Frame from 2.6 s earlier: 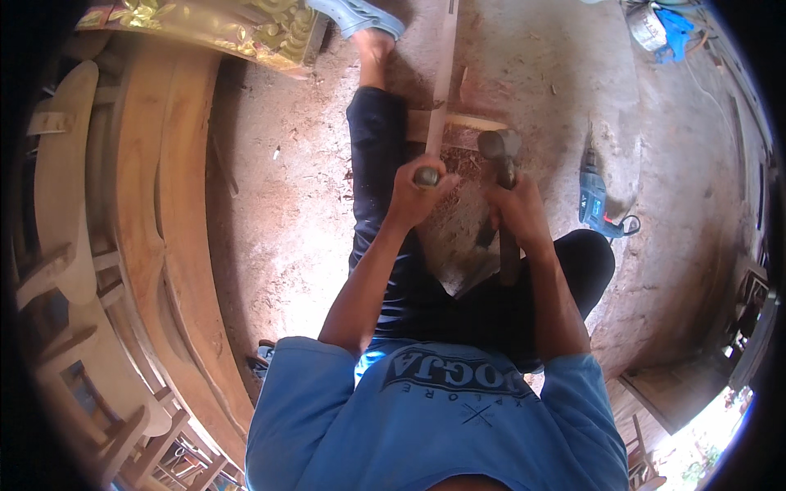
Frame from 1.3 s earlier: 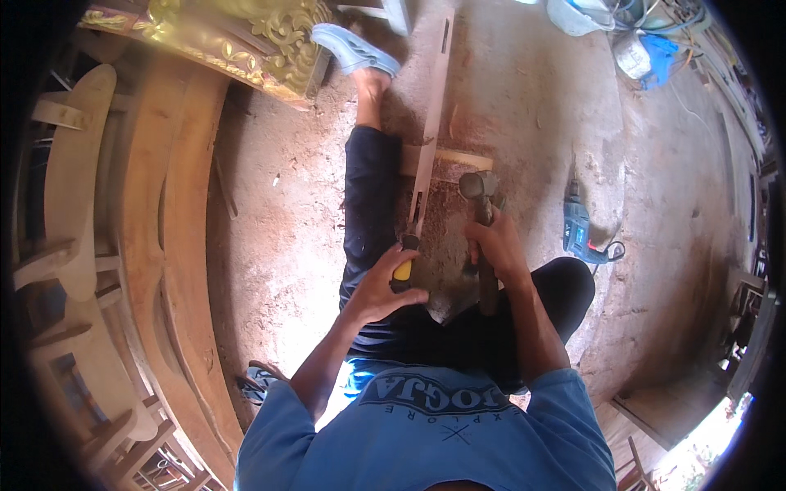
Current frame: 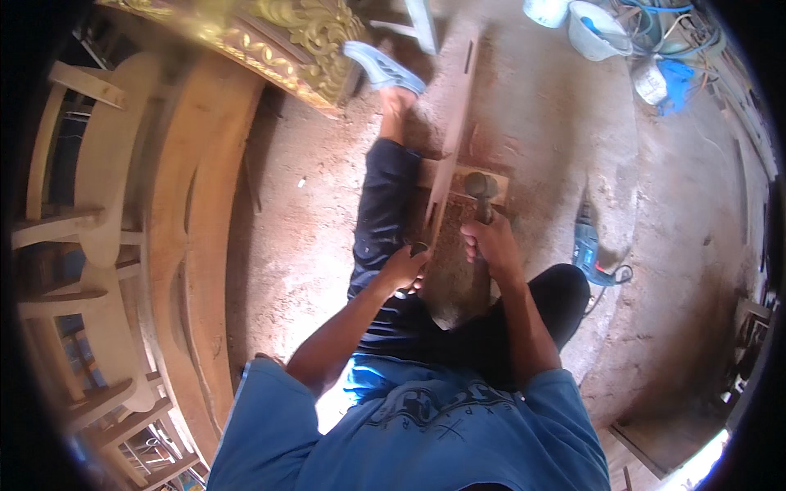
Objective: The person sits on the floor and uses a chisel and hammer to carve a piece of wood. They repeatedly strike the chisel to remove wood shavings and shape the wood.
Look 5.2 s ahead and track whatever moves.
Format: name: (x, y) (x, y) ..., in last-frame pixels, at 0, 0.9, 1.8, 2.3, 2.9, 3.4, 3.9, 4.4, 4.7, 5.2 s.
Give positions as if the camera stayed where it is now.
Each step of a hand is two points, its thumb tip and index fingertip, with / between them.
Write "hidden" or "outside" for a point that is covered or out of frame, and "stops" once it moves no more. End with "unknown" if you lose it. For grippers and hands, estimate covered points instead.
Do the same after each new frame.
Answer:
chisel with black and yellow handle: (418, 254) (420, 262) (423, 250) (355, 223) (302, 246) (343, 138) (413, 138) (438, 167) (443, 259) (441, 250)
hammer with wooden handle: (483, 205) (487, 206) (487, 209) (479, 235) (468, 254) (460, 267) (477, 252) (501, 225) (472, 348) (467, 342)
left hand: (430, 254)/(425, 261) (430, 271)/(414, 263) (428, 255)/(405, 233) (325, 209)/(367, 187) (320, 246)/(318, 232) (365, 153)/(354, 137) (444, 144)/(435, 143) (463, 183)/(453, 172) (461, 261)/(453, 251) (463, 248)/(452, 239)
right hand: (465, 227)/(472, 227) (472, 225)/(479, 224) (473, 228)/(478, 227) (461, 249)/(465, 247) (441, 263)/(426, 237) (457, 275)/(473, 266) (466, 260)/(470, 261) (486, 249)/(495, 246) (459, 309)/(461, 308) (456, 313)/(458, 302)

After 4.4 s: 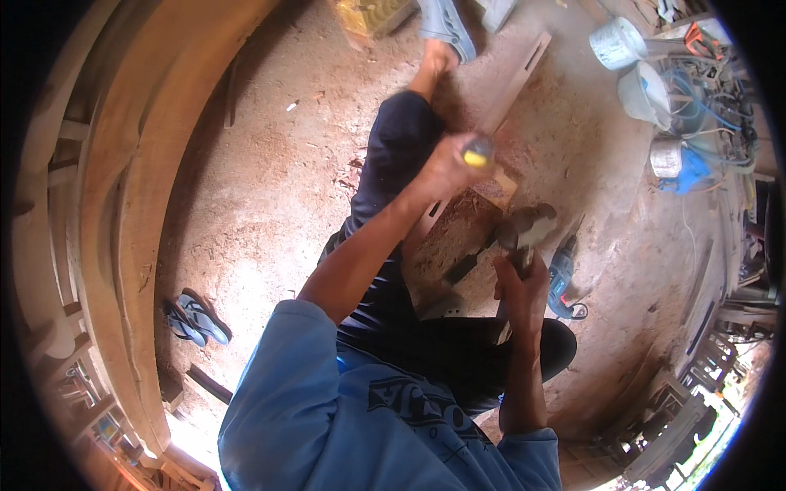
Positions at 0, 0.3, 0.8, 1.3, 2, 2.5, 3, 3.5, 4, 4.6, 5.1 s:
chisel with black and yellow handle: (476, 153) (447, 254) (450, 245) (455, 210) (456, 233) (486, 149) (488, 139) (480, 147) (483, 157) (495, 118) (485, 126)
hammer with wooden handle: (522, 242) (476, 372) (466, 361) (480, 234) (508, 283) (530, 262) (508, 273) (516, 260) (654, 212) (534, 231) (522, 219)
left hand: (497, 182)/(489, 165) (466, 262)/(462, 251) (474, 251)/(467, 238) (476, 232)/(469, 217) (494, 207)/(479, 208) (505, 166)/(488, 168) (509, 144)/(493, 143) (500, 160)/(487, 157) (500, 180)/(492, 173) (514, 144)/(495, 141) (506, 129)/(487, 142)
right hand: (499, 261)/(507, 261) (467, 324)/(477, 328) (457, 324)/(467, 316) (479, 254)/(493, 241) (483, 294)/(486, 290) (509, 269)/(508, 278) (490, 277)/(487, 284) (495, 274)/(496, 269) (589, 186)/(601, 174) (521, 246)/(521, 246) (511, 235)/(510, 233)

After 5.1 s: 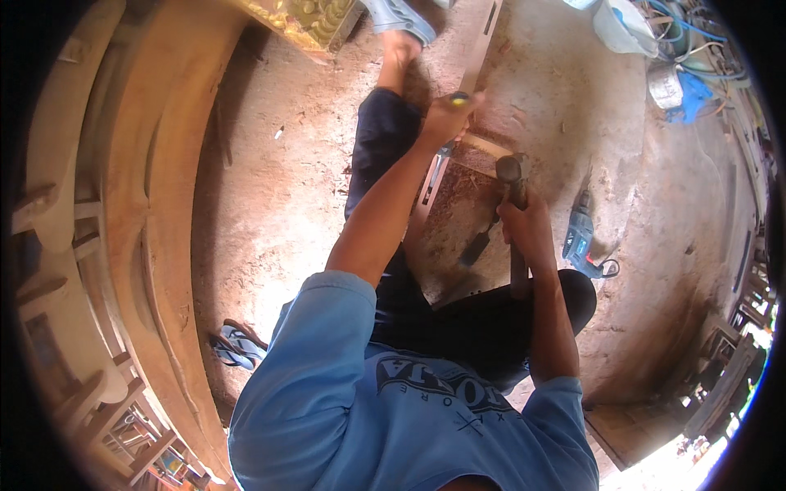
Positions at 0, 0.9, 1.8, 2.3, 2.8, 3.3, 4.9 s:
chisel with black and yellow handle: (457, 103) (455, 124) (448, 103) (435, 162) (450, 151) (464, 142) (470, 119)
hammer with wooden handle: (513, 187) (506, 197) (514, 206) (615, 211) (435, 154) hidden (527, 201)
left hand: (479, 100)/(465, 117) (479, 93)/(466, 117) (481, 112)/(463, 115) (462, 180)/(451, 170) (447, 167)/(456, 127) (485, 160)/(471, 149) (490, 113)/(473, 117)
right hand: (505, 205)/(506, 204) (498, 211)/(500, 208) (500, 227)/(508, 226) (540, 200)/(569, 184) (440, 171)/(447, 144) unknown

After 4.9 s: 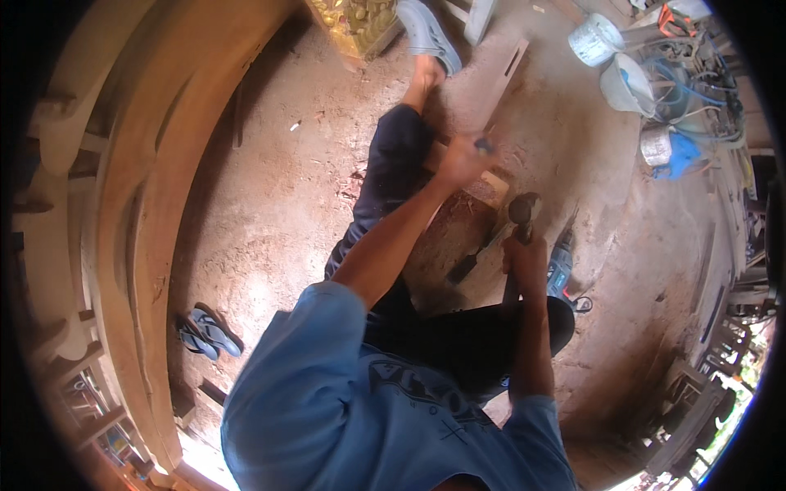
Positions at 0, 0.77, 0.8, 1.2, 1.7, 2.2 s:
chisel with black and yellow handle: (483, 146) (487, 137) (481, 131) (476, 125) stops
left hand: (501, 144)/(485, 145) (497, 135)/(487, 144) (495, 134)/(486, 143) (498, 121)/(485, 134) (495, 122)/(470, 114) (487, 126)/(465, 111)

